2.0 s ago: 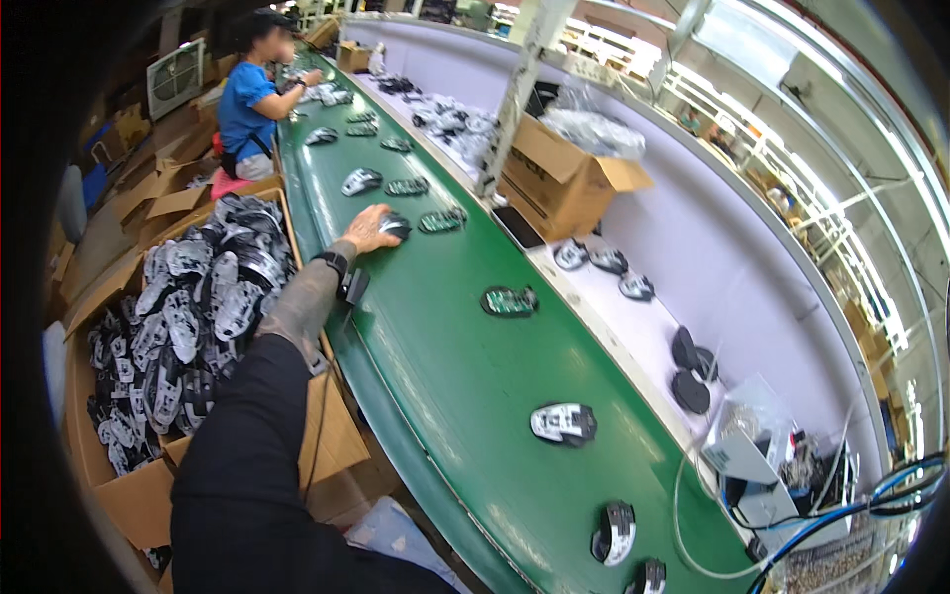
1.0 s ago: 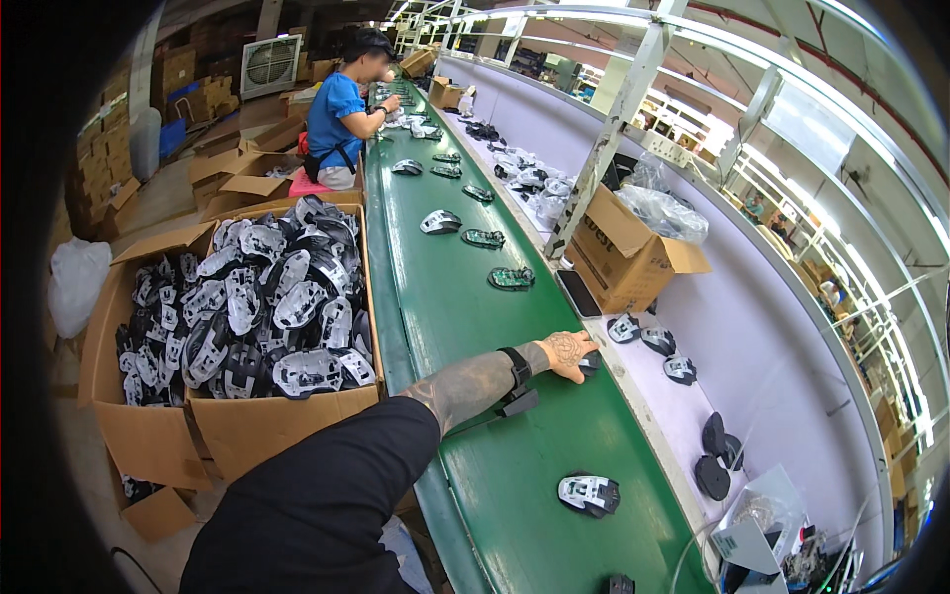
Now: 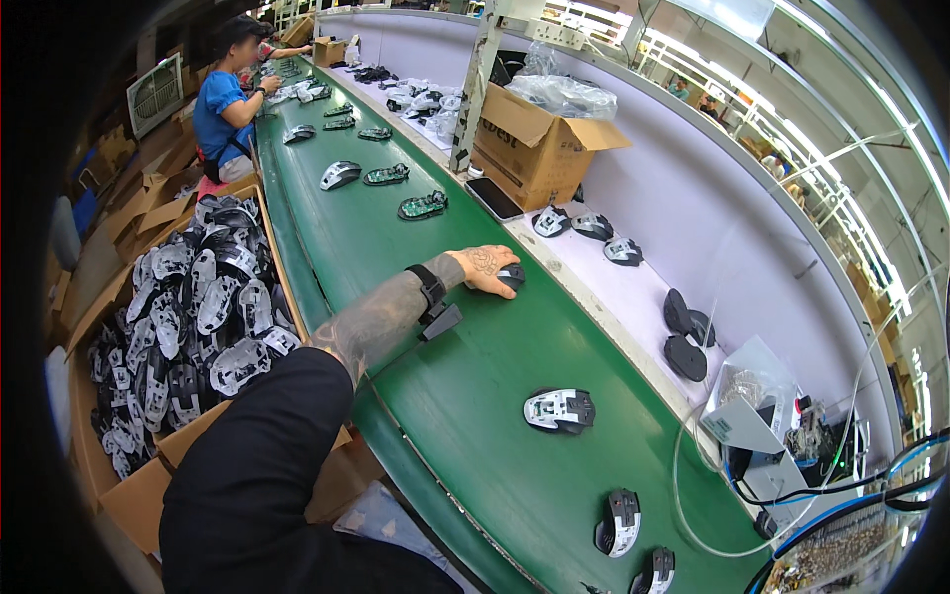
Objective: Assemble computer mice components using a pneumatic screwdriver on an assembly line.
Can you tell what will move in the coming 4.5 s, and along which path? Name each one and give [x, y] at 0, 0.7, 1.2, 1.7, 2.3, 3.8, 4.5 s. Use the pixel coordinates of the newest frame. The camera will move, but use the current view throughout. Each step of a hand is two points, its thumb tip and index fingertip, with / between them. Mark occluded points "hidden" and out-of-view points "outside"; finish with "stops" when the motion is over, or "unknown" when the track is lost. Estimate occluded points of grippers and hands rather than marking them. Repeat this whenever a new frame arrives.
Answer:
black and silver mouse (top shell): [509, 275] [502, 310] stops
black and silver mouse: [558, 410] [558, 410] [586, 499] [579, 506] [580, 509] [587, 478] [586, 479]
left hand: [511, 294]/[517, 260] [587, 413]/[601, 375] [606, 462]/[626, 473] [604, 483]/[625, 482] [606, 486]/[628, 486] [607, 463]/[613, 451] [599, 455]/[616, 446]

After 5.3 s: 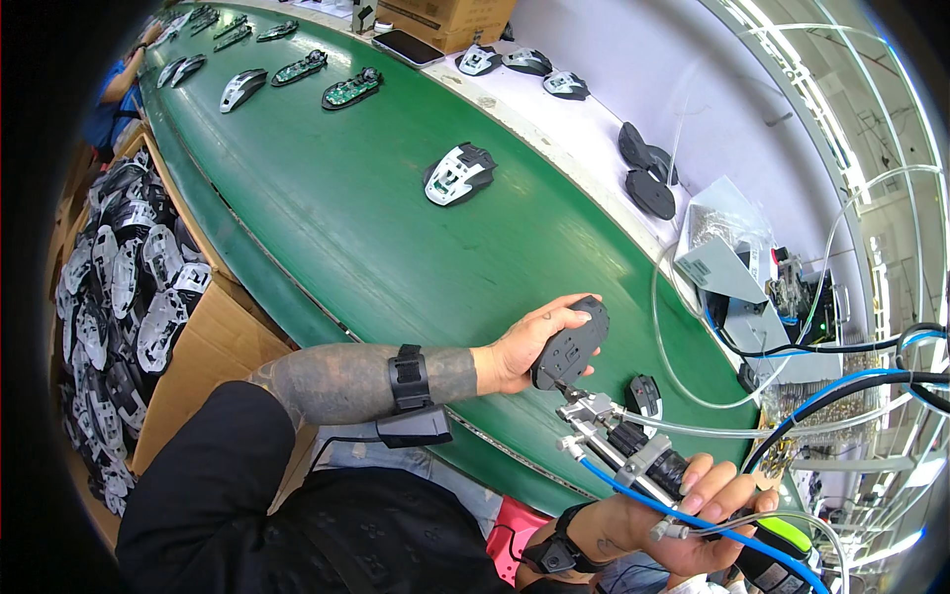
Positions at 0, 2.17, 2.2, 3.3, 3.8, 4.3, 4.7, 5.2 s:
black and silver mouse (top shell): [459, 174] [569, 377] [570, 379] [555, 343] [554, 340] [555, 346] [568, 326] [578, 351]
black and silver mouse: [570, 343] [609, 404] stops
black and silver mouse (top shell): [242, 89] [242, 89] [242, 89] [242, 89] [242, 89] [242, 89] [242, 89] [258, 105]
black pneumatic screwdriver: [693, 497] [734, 500] [735, 501] [695, 501] [689, 493] [689, 490] [693, 481] [700, 485]
left hand: [583, 318]/[598, 302] [578, 347]/[594, 334] [579, 350]/[595, 337] [565, 314]/[585, 294] [561, 311]/[579, 289] [568, 317]/[583, 298] [588, 341]/[596, 304] [280, 114]/[274, 94]
right hand: [746, 541]/[767, 494] [778, 549]/[804, 505] [777, 546]/[804, 501] [742, 545]/[772, 501] [739, 532]/[767, 477] [746, 538]/[774, 491] [752, 526]/[769, 479] [761, 553]/[778, 513]

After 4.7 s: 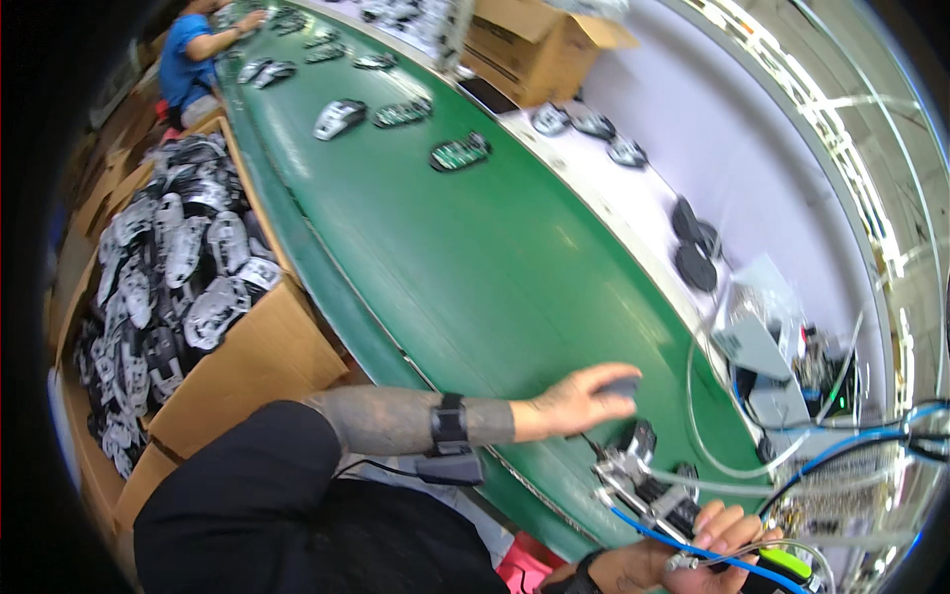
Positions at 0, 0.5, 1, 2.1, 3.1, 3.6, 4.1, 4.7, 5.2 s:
black and silver mouse (top shell): [616, 388] [644, 437] stops
black and silver mouse (top shell): [340, 119] [344, 124] [481, 150] [489, 185] [593, 446] [593, 444] [588, 434] [593, 432] [593, 389]
black pneumatic screwdriver: [704, 532] [711, 539] [717, 545] [725, 551] [738, 544] [736, 535] [731, 545] [732, 534] [711, 559]
left hand: [626, 403]/[637, 371] [362, 138]/[359, 117] [486, 169]/[492, 145] [494, 202]/[501, 179] [613, 420]/[631, 415] [613, 419]/[631, 413] [610, 412]/[622, 398] [610, 405]/[629, 400] [605, 355]/[616, 350]
right hand: [750, 574]/[770, 533] outside/[775, 570] outside/[762, 560] [731, 589]/[712, 553] [767, 589]/[798, 545] [766, 585]/[793, 546] outside/[793, 556] [762, 574]/[794, 533] outside/[789, 576]

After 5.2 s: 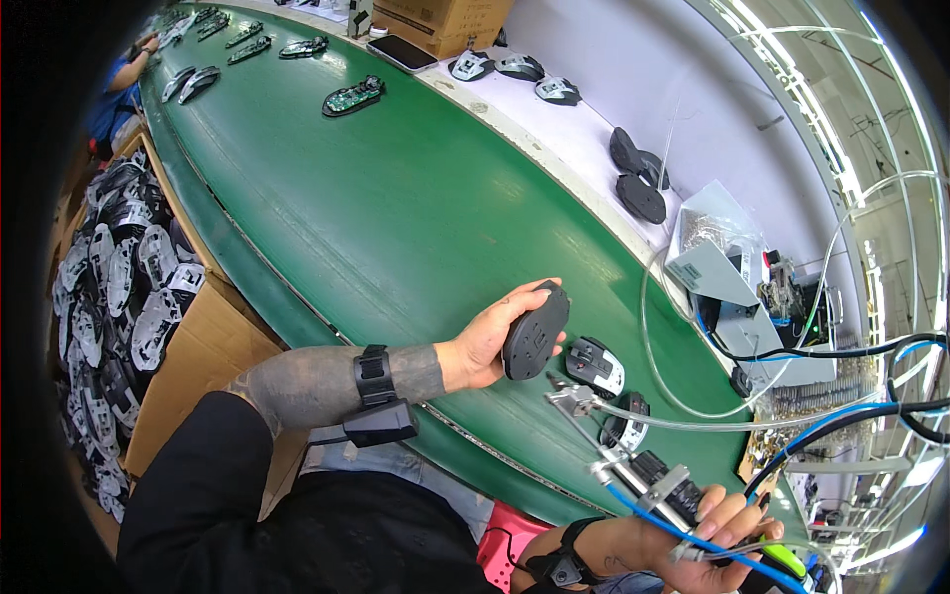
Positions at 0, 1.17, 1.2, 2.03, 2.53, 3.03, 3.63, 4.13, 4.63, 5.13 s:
black and silver mouse (top shell): [536, 331] [530, 324] [531, 326] [547, 313] [540, 358] stops
black pneumatic screwdriver: [695, 515] [680, 513] [679, 515] [719, 498] hidden hidden [770, 497] stops
left hand: [544, 292]/[559, 286] [537, 293]/[550, 284] [537, 294]/[549, 285] [566, 332]/[568, 290] unknown
right hand: [750, 576]/[788, 524] [743, 576]/[772, 528] [745, 585]/[776, 537] [751, 503]/[766, 452] outside unknown

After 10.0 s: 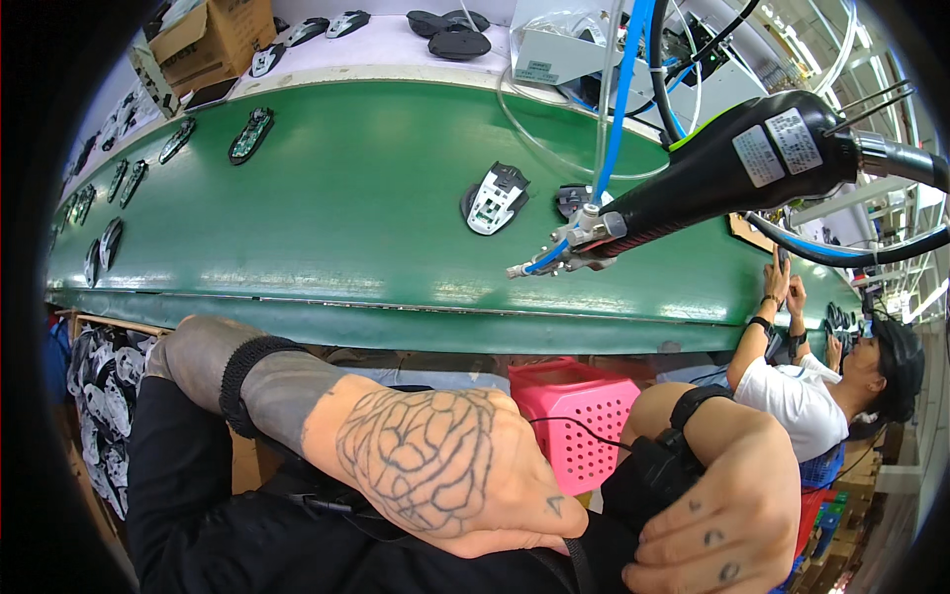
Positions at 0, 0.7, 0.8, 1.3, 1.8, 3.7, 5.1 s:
left hand: [546, 547]/[575, 524] [390, 509]/[416, 486] [373, 512]/[392, 487] [466, 486]/[452, 469] [367, 506]/[374, 488] [290, 550]/[303, 535] [315, 541]/[325, 520]
right hand: outside [578, 593]/[594, 569] outside/[596, 575] [522, 541]/[533, 524] [552, 580]/[568, 540] [470, 482]/[461, 479] [306, 500]/[300, 500]

